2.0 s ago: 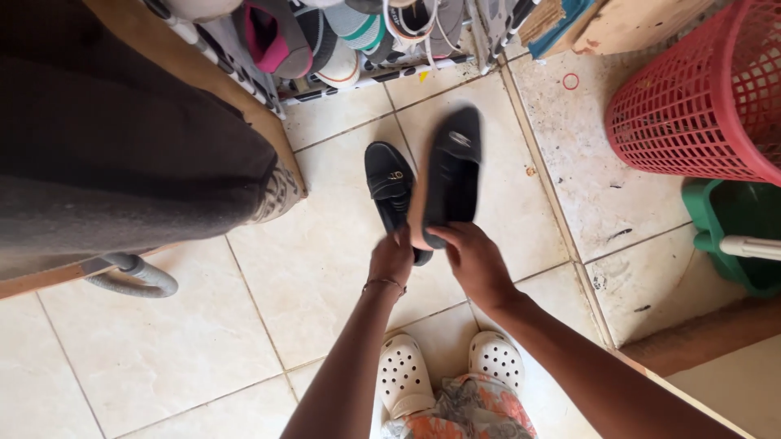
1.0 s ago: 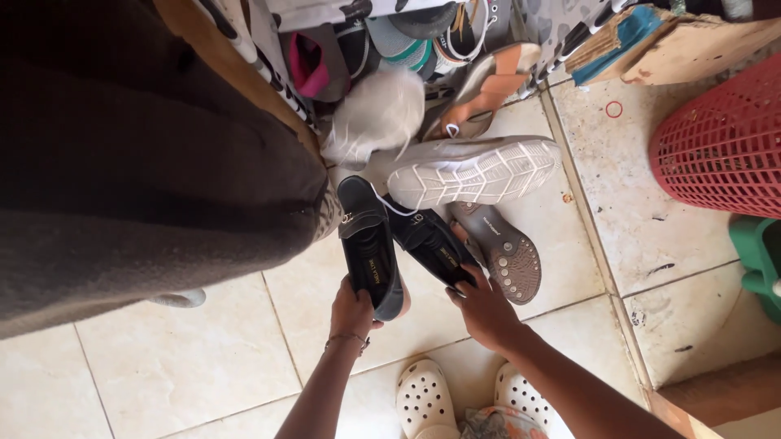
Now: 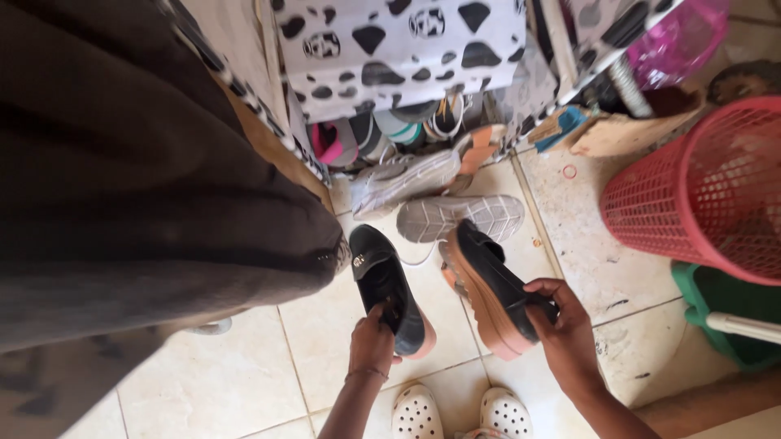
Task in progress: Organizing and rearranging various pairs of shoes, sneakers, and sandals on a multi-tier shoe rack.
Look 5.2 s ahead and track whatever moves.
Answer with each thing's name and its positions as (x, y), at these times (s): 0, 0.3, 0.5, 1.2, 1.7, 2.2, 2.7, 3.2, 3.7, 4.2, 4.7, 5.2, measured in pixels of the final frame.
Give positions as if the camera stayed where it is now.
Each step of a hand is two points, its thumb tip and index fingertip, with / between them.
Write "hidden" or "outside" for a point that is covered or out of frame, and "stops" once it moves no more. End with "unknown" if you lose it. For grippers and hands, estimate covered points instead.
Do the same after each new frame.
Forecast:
black loafer with pink sole: (388, 290) (408, 279) (415, 260) (411, 168) (381, 167) (307, 103) hidden hidden hidden hidden hidden hidden
black loafer with pink sole: (491, 290) (521, 261) (540, 239) (551, 141) (587, 117) outside hidden hidden hidden hidden hidden hidden
left hand: (380, 324)/(388, 301) (388, 317)/(404, 303) (391, 302)/(406, 289) (385, 194)/(398, 194) (337, 193)/(359, 193) (205, 149)/(280, 163) unknown
right hand: (529, 309)/(528, 291) (547, 279)/(545, 262) (574, 265)/(570, 238) (580, 157)/(569, 136) (647, 117)/(624, 94) unknown

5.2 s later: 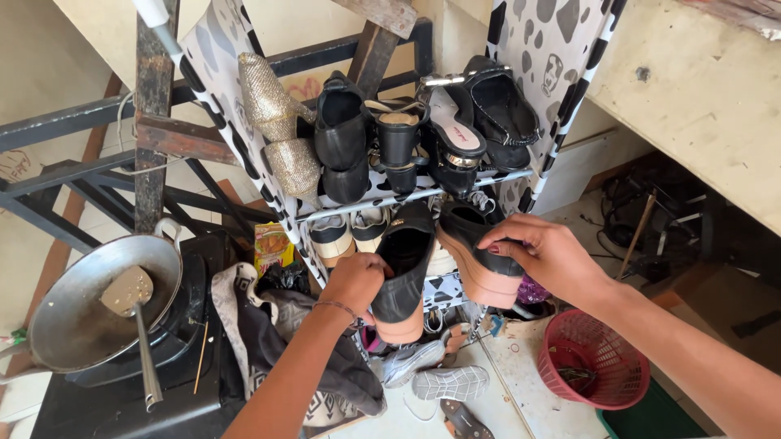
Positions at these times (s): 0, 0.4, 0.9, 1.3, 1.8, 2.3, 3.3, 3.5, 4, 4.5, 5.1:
black loafer with pink sole: (404, 268) (418, 239) (429, 241) (427, 233) (422, 221) (424, 214) (417, 203) (417, 203) (417, 203) (417, 203) hidden
black loafer with pink sole: (478, 254) (467, 230) (463, 234) (456, 229) (450, 222) (448, 214) (462, 202) (462, 202) (462, 202) (462, 202) hidden
left hand: (373, 272)/(391, 278) (400, 219)/(405, 222) (414, 205)/(415, 209) (413, 202)/(410, 216) (434, 205)/(414, 197) (434, 212)/(411, 197) (427, 295)/(392, 241) (428, 317)/(394, 263) (430, 348)/(398, 297) (429, 386)/(400, 338) (435, 413)/(411, 369)
right hand: (496, 251)/(484, 243) (473, 215)/(464, 208) (472, 212)/(455, 203) (466, 211)/(451, 204) (460, 229)/(454, 190) (455, 223)/(454, 177) (473, 282)/(461, 241) (482, 304)/(468, 264) (496, 340)/(479, 299) (498, 375)/(478, 336) (498, 407)/(483, 369)

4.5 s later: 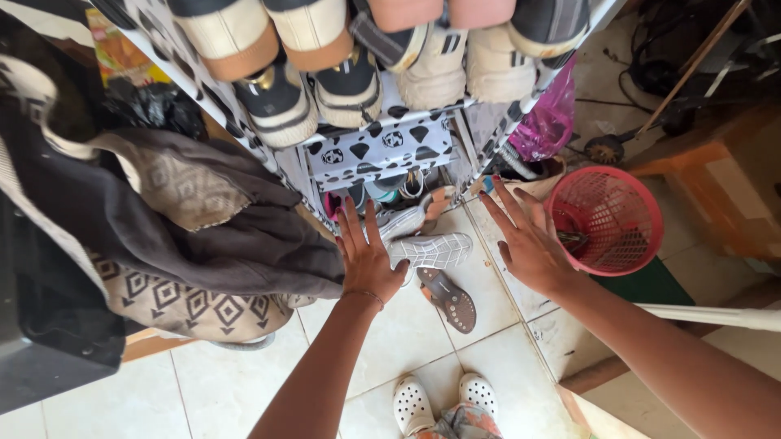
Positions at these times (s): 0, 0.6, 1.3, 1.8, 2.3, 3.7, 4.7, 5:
tan strap sandal: (436, 205) (436, 205) (436, 205) (436, 205) (438, 215) (421, 243) (383, 267) (400, 262)
tan strap sandal: (448, 299) (448, 299) (448, 299) (448, 299) (448, 298) (463, 267) (442, 281) (436, 299)
left hand: (408, 260)/(367, 200) (414, 284)/(386, 237) (431, 285)/(412, 253) (436, 270)/(427, 246) (440, 246)/(436, 224) (427, 264)/(417, 258) (393, 282)/(389, 278) (409, 288)/(404, 275)
right hand: (504, 246)/(482, 195) (492, 277)/(478, 236) (483, 299)/(477, 266) (464, 300)/(465, 272) (443, 296)/(453, 271) (472, 281)/(467, 257) (451, 294)/(447, 279) (434, 316)/(427, 297)

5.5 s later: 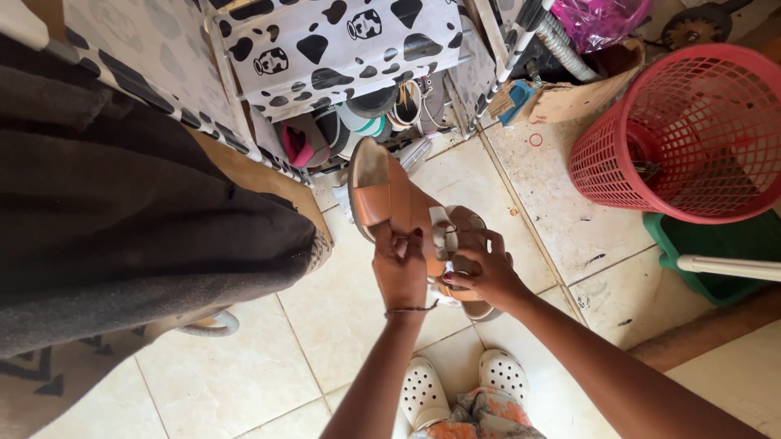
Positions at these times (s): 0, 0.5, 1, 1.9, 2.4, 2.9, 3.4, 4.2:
tan strap sandal: (393, 205) (393, 215) (406, 253) (394, 276) (393, 275) (388, 243) (394, 228) (330, 196)
tan strap sandal: (471, 262) (512, 260) (485, 240) (459, 245) (451, 247) (457, 213) (460, 198) (448, 200)
left hand: (418, 232)/(407, 221) (407, 239)/(397, 228) (408, 254)/(366, 228) (393, 253)/(379, 246) (395, 239)/(381, 230) (462, 260)/(439, 248) (453, 250)/(439, 253) (398, 247)/(367, 179)
right hand: (447, 281)/(457, 255) (499, 271)/(499, 252) (518, 253)/(512, 232) (477, 284)/(458, 248) (459, 302)/(438, 274) (464, 254)/(461, 228) (464, 247)/(458, 216) (455, 184)/(456, 150)

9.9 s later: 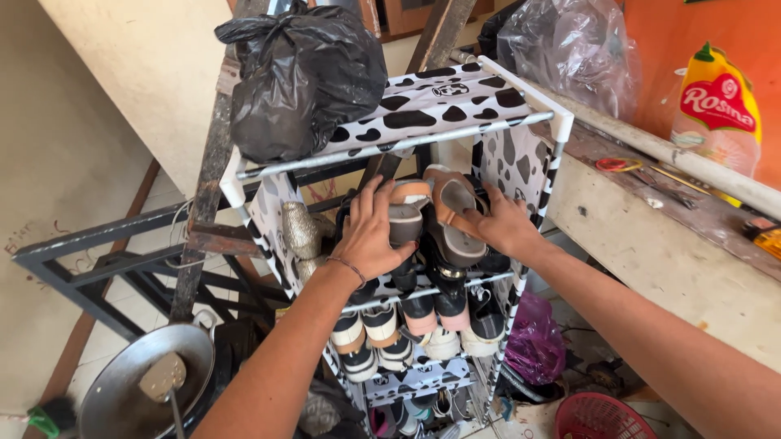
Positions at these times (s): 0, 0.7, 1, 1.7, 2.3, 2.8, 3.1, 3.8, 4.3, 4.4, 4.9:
tan strap sandal: (406, 210) (380, 213) (380, 213) hidden hidden hidden hidden hidden hidden hidden hidden
cow-print fabric shelf: (417, 380) (417, 380) (417, 380) (417, 380) (417, 380) (417, 380) (417, 380) (433, 409) (435, 415) (434, 414) (440, 417)
left hand: (413, 249)/(389, 180) (375, 348)/(346, 275) (370, 402)/(343, 331) outside/(376, 384) (407, 438)/(391, 408) outside/(396, 416) outside/(388, 421) (382, 426)/(376, 420) (373, 429)/(374, 428) (373, 431)/(375, 429) (379, 431)/(373, 431)
right hand: (467, 213)/(490, 183) (446, 295)/(439, 240) (436, 356)/(408, 328) (467, 423)/(442, 394) (495, 434)/(483, 409) (485, 428)/(477, 403) (488, 420)/(488, 401) (489, 403)/(485, 402) (492, 412)/(488, 411) stops

